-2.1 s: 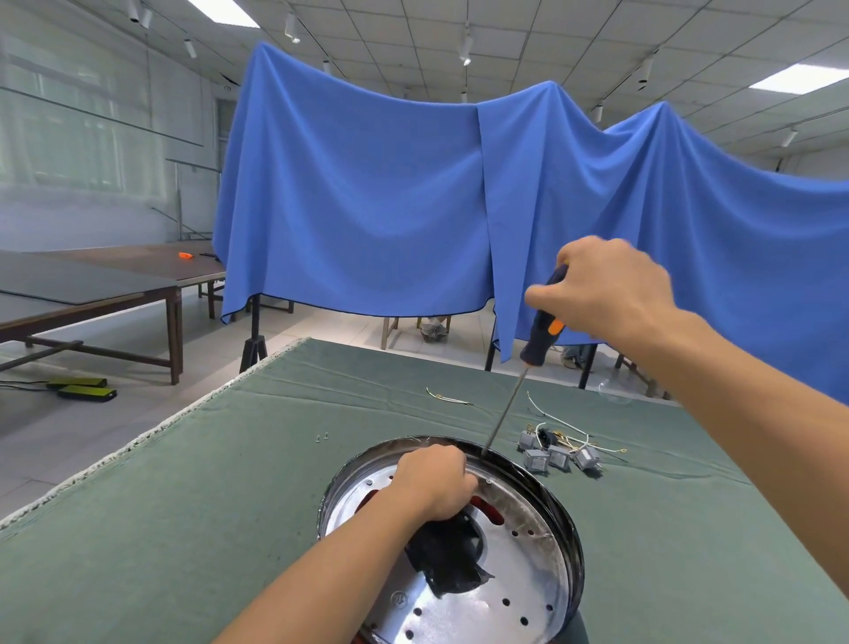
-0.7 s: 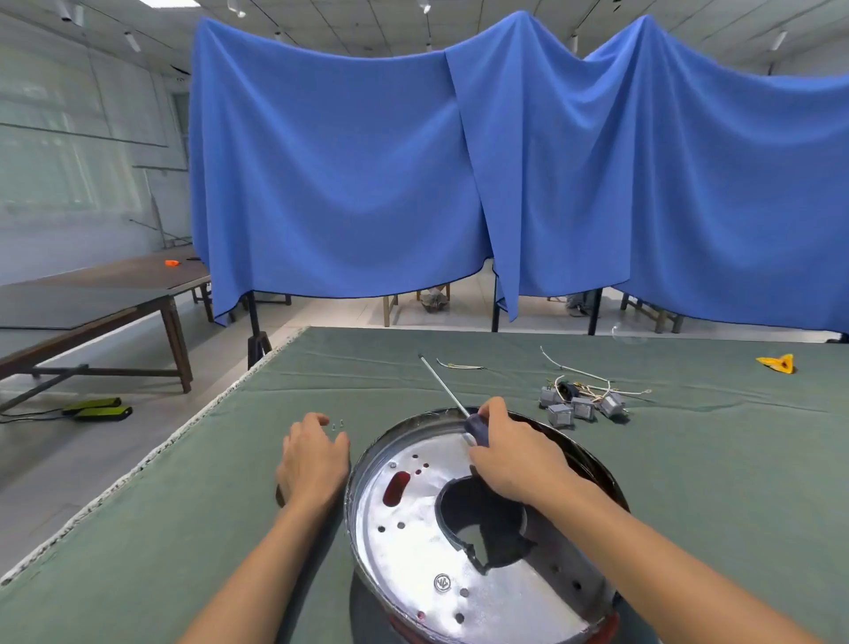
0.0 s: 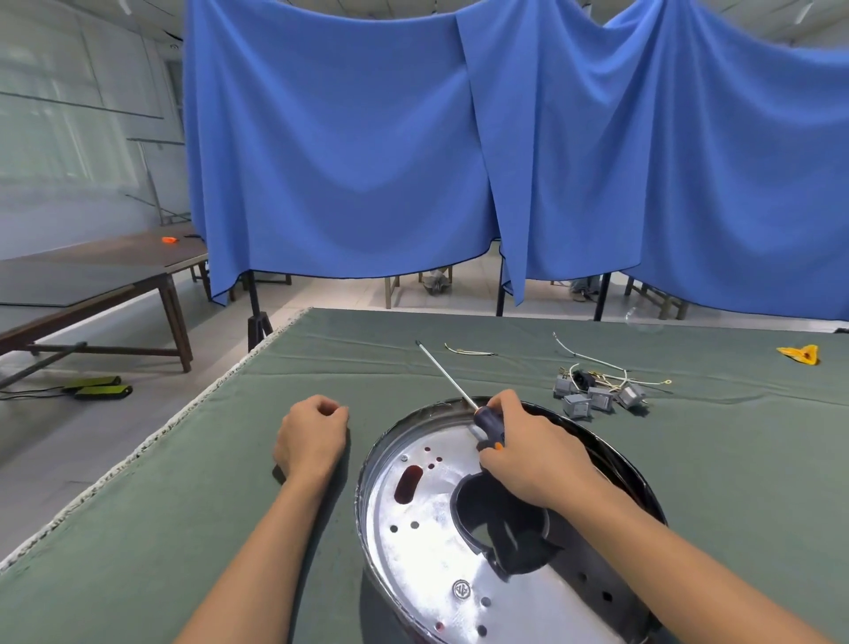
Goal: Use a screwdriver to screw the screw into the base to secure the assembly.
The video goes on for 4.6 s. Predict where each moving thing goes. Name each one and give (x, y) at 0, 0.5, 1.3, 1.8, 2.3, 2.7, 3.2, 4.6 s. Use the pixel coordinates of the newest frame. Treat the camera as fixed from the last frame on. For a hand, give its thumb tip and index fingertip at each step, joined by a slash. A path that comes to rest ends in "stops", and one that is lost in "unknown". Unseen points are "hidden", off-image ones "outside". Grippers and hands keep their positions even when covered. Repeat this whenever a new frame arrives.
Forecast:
black and orange screwdriver: (486, 418) (482, 414) (453, 438) (453, 439) (455, 443) (493, 387) (518, 375) (574, 366)
small dark screw: hidden hidden (320, 396) (322, 396) (322, 390) (416, 269) (451, 213) (539, 231)
left hand: (338, 409)/(342, 415) (352, 398)/(358, 398) (322, 400)/(326, 398) (320, 396)/(327, 397) (322, 387)/(329, 389) (363, 409)/(362, 403) (369, 498)/(376, 502) (409, 429)/(411, 436)
right hand: (486, 441)/(488, 408) (481, 427)/(479, 401) (459, 446)/(431, 410) (464, 449)/(438, 410) (459, 462)/(438, 427) (501, 403)/(470, 419) (532, 388)/(493, 388) (579, 373)/(548, 377)

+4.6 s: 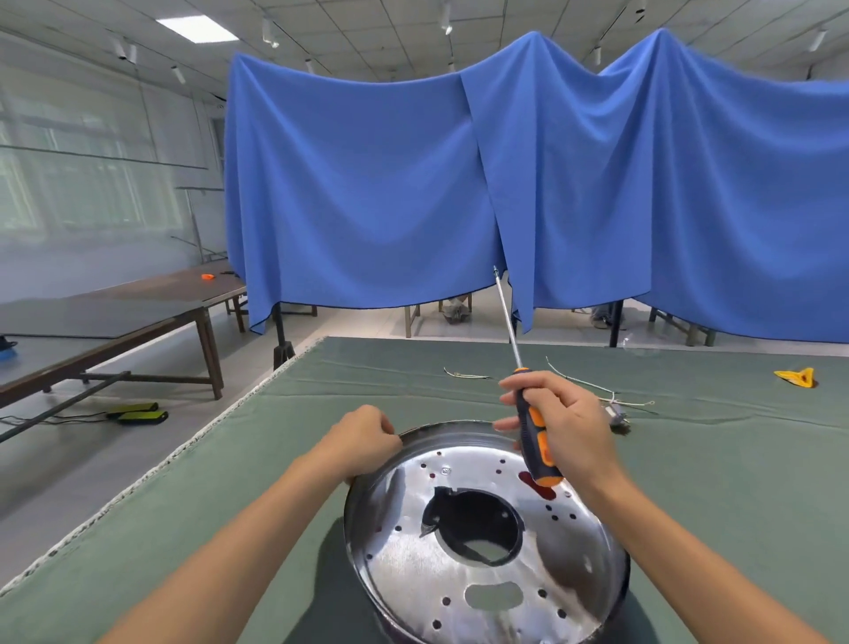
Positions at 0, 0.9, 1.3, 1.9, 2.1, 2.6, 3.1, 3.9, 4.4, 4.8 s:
black and orange screwdriver: (524, 381) (477, 410) (518, 383) (550, 351) (554, 354) (567, 314) (554, 314) (543, 306) (540, 307) (516, 308)
round metal plate and red base assembly: (483, 534) (488, 526) (490, 520) (480, 536) (476, 544) (490, 470) (480, 461) stops
small dark screw: (495, 268) (455, 354) (433, 400) (446, 423) (439, 413) (416, 339) (405, 353) (402, 357) (398, 360) (385, 364)
left hand: (394, 440)/(395, 446) (383, 459)/(388, 465) (395, 448)/(402, 456) (414, 436)/(410, 442) (420, 448)/(413, 454) (396, 396)/(393, 414) (377, 395)/(380, 395) (374, 400)/(376, 392) (374, 399)/(372, 398) (374, 399)/(371, 398)
right hand: (531, 388)/(500, 391) (461, 438)/(463, 398) (501, 371)/(505, 373) (560, 308)/(551, 340) (569, 311)/(551, 334) (602, 284)/(570, 309) (585, 279)/(558, 310) (576, 267)/(549, 297) (569, 265)/(543, 298) (541, 263)/(522, 295)

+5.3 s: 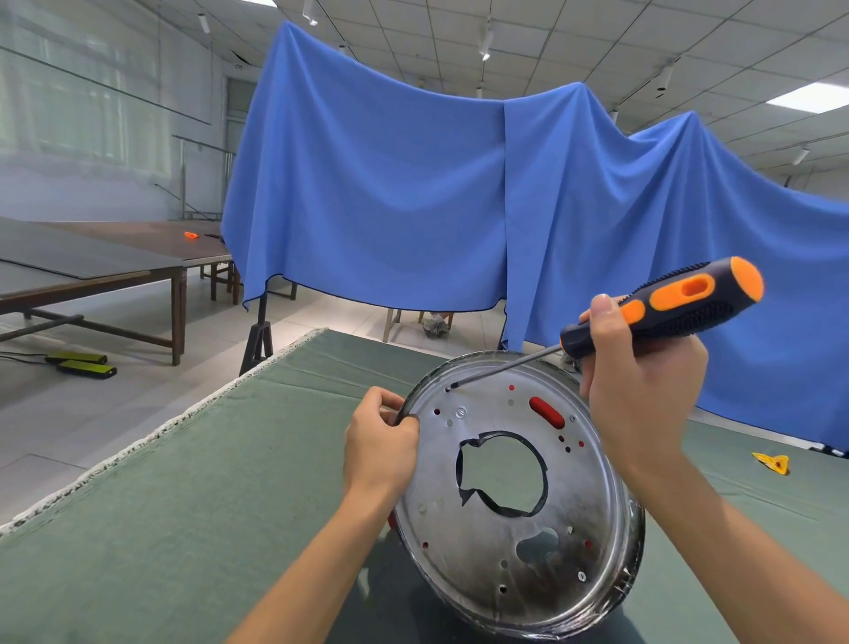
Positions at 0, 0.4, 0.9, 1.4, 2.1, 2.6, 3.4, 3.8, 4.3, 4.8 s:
black and orange screwdriver: (578, 340) (553, 347) (547, 348) (568, 343) (579, 332) (593, 331) (555, 336) (508, 307) (486, 320) (505, 359)
round metal plate and red base assembly: (515, 494) (510, 493) (512, 492) (514, 495) (516, 496) (516, 496) (514, 494) (513, 494) (530, 535) (537, 572)
small dark screw: (454, 385) (442, 388) (446, 386) (453, 388) (455, 386) (454, 385) (451, 386) (444, 389) (465, 435) (472, 483)
left hand: (408, 416)/(409, 413) (404, 417)/(402, 412) (406, 417)/(405, 412) (410, 415)/(406, 411) (413, 410)/(411, 408) (410, 415)/(408, 412) (408, 414)/(408, 411) (408, 418)/(406, 412) (419, 461)/(422, 453) (438, 468)/(431, 464)
right hand: (600, 296)/(576, 335) (570, 304)/(564, 329) (564, 309)/(562, 356) (586, 295)/(572, 317) (596, 285)/(583, 309) (619, 286)/(600, 321) (569, 290)/(563, 336) (501, 262)/(523, 301) (463, 277)/(507, 302) (496, 328)/(519, 355)

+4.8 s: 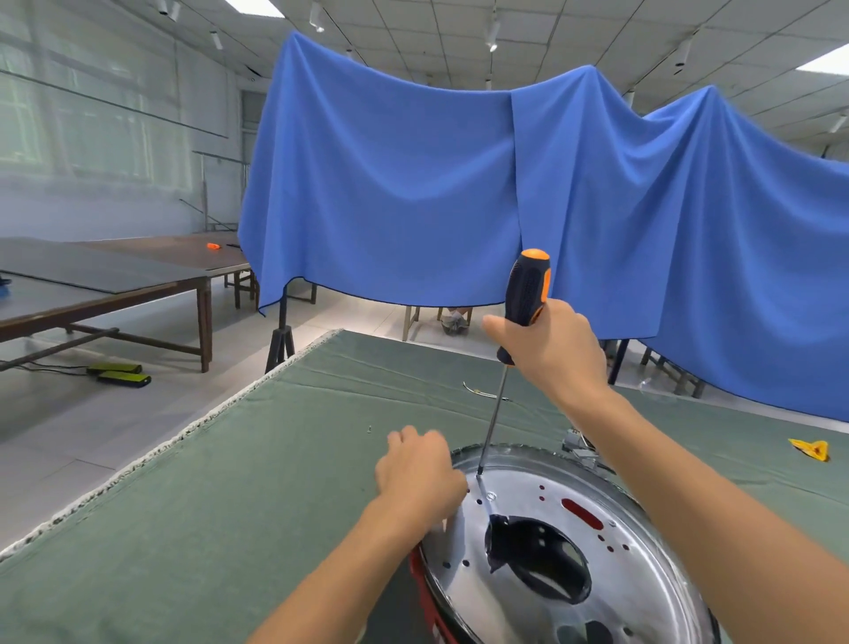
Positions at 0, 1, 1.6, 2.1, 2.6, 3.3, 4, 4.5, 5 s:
black and orange screwdriver: (508, 351) (495, 352) (513, 351) (518, 353) (526, 354) (521, 356) (516, 358) stops
small dark screw: (479, 475) (489, 466) (495, 464) (484, 465) (483, 462) (486, 466) stops
left hand: (448, 462)/(442, 458) (491, 419)/(497, 426) (492, 430)/(497, 442) (489, 433)/(491, 446) (494, 436)/(502, 444) (493, 438)/(505, 442) (492, 443)/(502, 449) (492, 447)/(499, 452) (465, 450)/(497, 442)
right hand: (499, 320)/(522, 346) (464, 315)/(487, 326) (479, 318)/(510, 325) (490, 317)/(517, 322) (500, 318)/(519, 331) (510, 327)/(526, 331) (511, 336)/(509, 327) (501, 342)/(503, 334) (494, 345)/(504, 337)

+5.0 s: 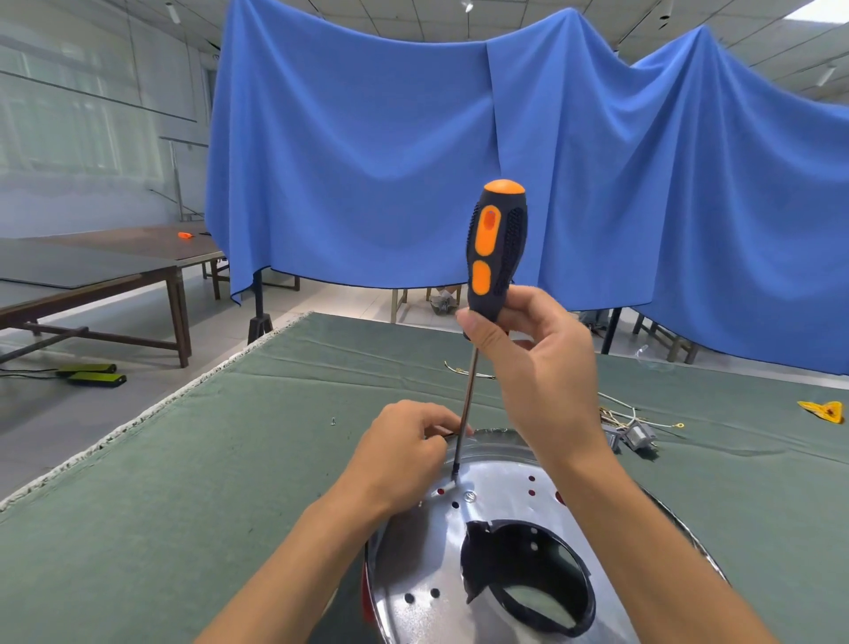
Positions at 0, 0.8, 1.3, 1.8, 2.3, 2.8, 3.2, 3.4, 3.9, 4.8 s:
black and orange screwdriver: (480, 327) (492, 334) (473, 329) (479, 332) (484, 331) (482, 329) (488, 333) (494, 325) (498, 322) (595, 298)
round metal plate and red base assembly: (531, 572) (531, 572) (531, 572) (531, 572) (531, 572) (531, 572) (531, 572) (531, 572) (540, 579) (550, 588)
left hand: (434, 442)/(475, 429) (472, 437)/(478, 438) (468, 436)/(475, 434) (467, 437)/(478, 432) (469, 437)/(481, 431) (466, 438)/(482, 430) (468, 438)/(483, 432) (457, 448)/(478, 438) (461, 458)/(487, 445) (451, 450)/(481, 449)
right hand: (459, 309)/(471, 296) (453, 311)/(478, 319) (459, 311)/(465, 294) (446, 322)/(467, 313) (448, 311)/(476, 314) (456, 310)/(477, 310) (458, 308)/(480, 320) (469, 300)/(481, 311) (482, 294)/(482, 310) (576, 271)/(577, 297)

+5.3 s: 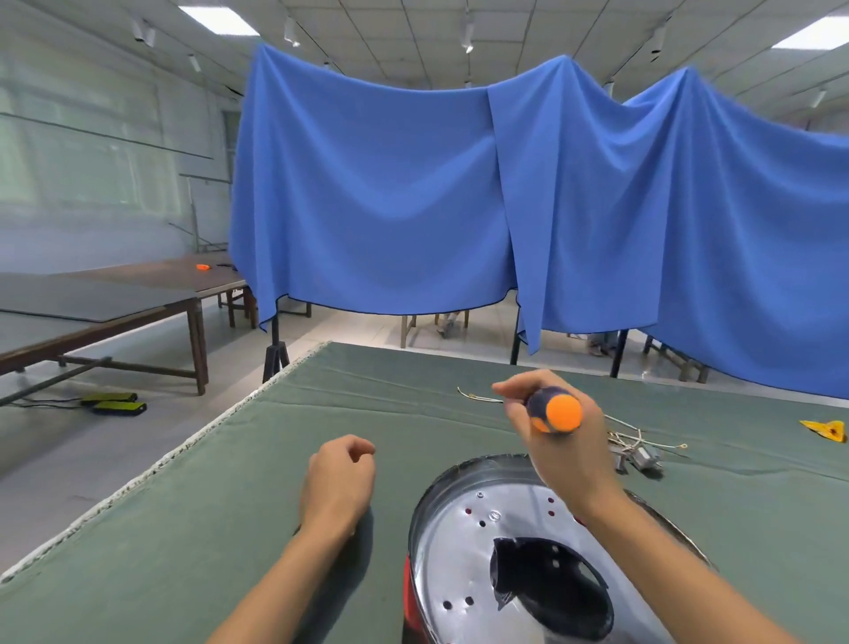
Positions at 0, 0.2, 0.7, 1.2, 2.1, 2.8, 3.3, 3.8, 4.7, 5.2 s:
black and orange screwdriver: (547, 406) (511, 437) (530, 427) (544, 414) (525, 417) (531, 417) (534, 417) (522, 418) (539, 413) (521, 420)
small dark screw: (359, 446) (359, 446) hidden hidden (391, 445) (395, 448) (395, 443) (385, 445) (391, 433) (384, 436)
left hand: (359, 459)/(378, 453) (342, 451)/(343, 442) (360, 433)/(365, 442) (405, 445)/(411, 445) (392, 451)/(400, 451) (395, 455)/(401, 450) (398, 450)/(401, 444) (389, 429)/(395, 424) (392, 433)/(399, 424) (385, 431)/(396, 423)
right hand: (511, 404)/(501, 395) (483, 439)/(476, 422) (483, 415)/(490, 430) (521, 416)/(549, 449) (519, 392)/(516, 425) (525, 393)/(521, 428) (528, 393)/(522, 428) (520, 391)/(515, 425) (540, 383)/(538, 413) (517, 389)/(521, 425)

